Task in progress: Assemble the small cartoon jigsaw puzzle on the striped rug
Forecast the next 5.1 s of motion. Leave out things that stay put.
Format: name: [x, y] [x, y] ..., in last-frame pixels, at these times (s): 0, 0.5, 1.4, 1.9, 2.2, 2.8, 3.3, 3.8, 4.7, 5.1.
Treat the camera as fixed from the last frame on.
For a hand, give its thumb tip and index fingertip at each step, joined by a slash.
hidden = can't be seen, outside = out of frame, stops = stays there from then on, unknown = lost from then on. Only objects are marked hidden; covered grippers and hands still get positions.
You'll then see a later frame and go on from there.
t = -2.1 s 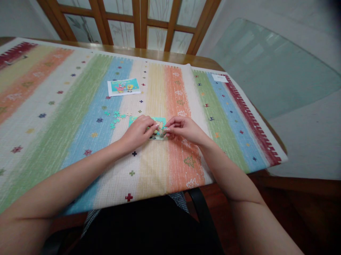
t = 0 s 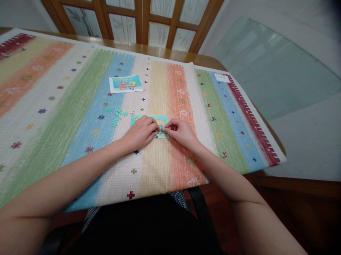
turquoise and white puzzle piece: [132, 112] [132, 112] [132, 112] [132, 112] [131, 119] [161, 120] [161, 125] stops
left hand: [157, 133]/[158, 132] [157, 132]/[158, 132] [100, 116]/[104, 114] [117, 131]/[115, 121] [117, 125]/[114, 122] [157, 127]/[160, 126] [157, 138]/[161, 136] [158, 137]/[161, 136] [157, 136]/[163, 131] [157, 136]/[163, 131]
right hand: [162, 129]/[166, 131] [169, 127]/[167, 129] [161, 123]/[160, 125] [131, 123]/[126, 124] [131, 121]/[127, 121] [158, 119]/[159, 120] [159, 125]/[163, 125] [161, 125]/[162, 124] [169, 130]/[163, 130] [168, 129]/[162, 129]

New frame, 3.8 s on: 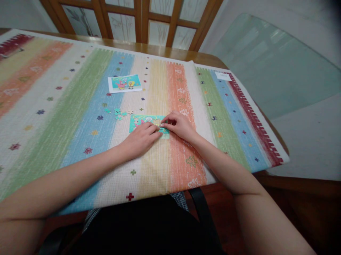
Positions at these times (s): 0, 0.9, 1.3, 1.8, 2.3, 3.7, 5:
turquoise and white puzzle piece: [161, 125] [163, 127] [161, 127] [165, 126] [165, 126] [165, 125] [167, 112]
left hand: [157, 137]/[160, 136] [157, 136]/[162, 131] [156, 137]/[162, 131] [149, 130]/[156, 130] [159, 145]/[164, 134] [157, 141]/[162, 132] [157, 142]/[161, 133]
right hand: [161, 125]/[162, 124] [169, 130]/[163, 130] [168, 129]/[162, 129] [166, 130]/[163, 124] [168, 129]/[163, 125] [166, 128]/[166, 126] [164, 127]/[162, 126]

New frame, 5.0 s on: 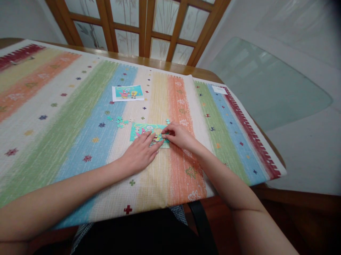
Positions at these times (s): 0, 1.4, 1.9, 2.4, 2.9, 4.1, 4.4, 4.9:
yellow puzzle piece with dark markings: hidden [160, 136] [161, 135] [150, 129] [155, 136] [155, 135] [157, 134] [166, 121]
left hand: [157, 151]/[162, 142] [164, 161]/[163, 145] [159, 150]/[158, 144] [148, 129]/[144, 136] [150, 151]/[148, 152] stops
right hand: [164, 136]/[163, 135] [162, 137]/[162, 135] [161, 133]/[166, 135] [155, 129]/[152, 131] [157, 137]/[156, 134] [156, 135]/[157, 134] [157, 135]/[156, 133] [165, 119]/[166, 118]

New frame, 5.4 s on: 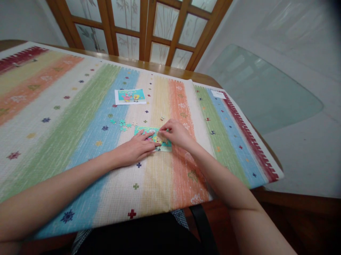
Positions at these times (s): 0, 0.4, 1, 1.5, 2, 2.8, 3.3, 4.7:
left hand: [153, 152]/[159, 148] [152, 152]/[156, 150] [153, 151]/[160, 147] [152, 152]/[158, 149] [153, 152]/[156, 152] [154, 152]/[153, 155] [154, 152]/[155, 154] [155, 150]/[157, 150]
right hand: [161, 131]/[159, 132] [159, 141]/[157, 142] [156, 138]/[160, 141] [158, 138]/[160, 140] [157, 137]/[160, 141] [158, 138]/[161, 141] [159, 137]/[160, 141] [168, 125]/[171, 128]

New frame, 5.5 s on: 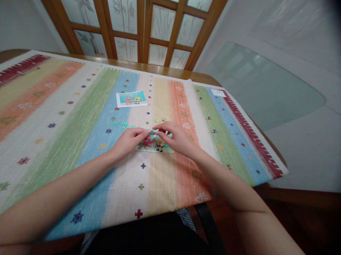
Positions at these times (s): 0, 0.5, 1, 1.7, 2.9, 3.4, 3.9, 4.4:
yellow puzzle piece: [153, 132] [158, 121] stops
left hand: [152, 131]/[152, 139] [152, 144]/[154, 144] [153, 158]/[161, 147] [153, 157]/[161, 146] [153, 157]/[161, 149] [150, 145]/[153, 143] stops
right hand: [156, 133]/[152, 133] [167, 133]/[168, 133] [164, 134]/[166, 138] [165, 132]/[167, 133] [162, 135]/[164, 137] [160, 136]/[162, 139] stops

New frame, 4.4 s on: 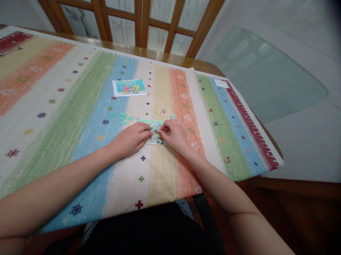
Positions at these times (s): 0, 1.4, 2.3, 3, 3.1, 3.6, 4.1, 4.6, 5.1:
yellow puzzle piece with dark markings: [164, 110] [166, 111] [161, 129] [160, 129] [162, 129] hidden hidden hidden hidden
yellow puzzle piece: [158, 112] [158, 112] [158, 112] [158, 112] [158, 112] [158, 112] [159, 113] [159, 111] [166, 128]
left hand: [148, 138]/[153, 136] [149, 137]/[157, 135] [149, 138]/[157, 135] [149, 138]/[157, 135] stops
right hand: [159, 130]/[163, 132] [169, 111]/[169, 109] [161, 131]/[161, 131] [163, 128]/[162, 125] [166, 130]/[163, 128] [165, 136]/[164, 136] [160, 114]/[159, 114] [161, 115]/[157, 110] [165, 126]/[170, 130]

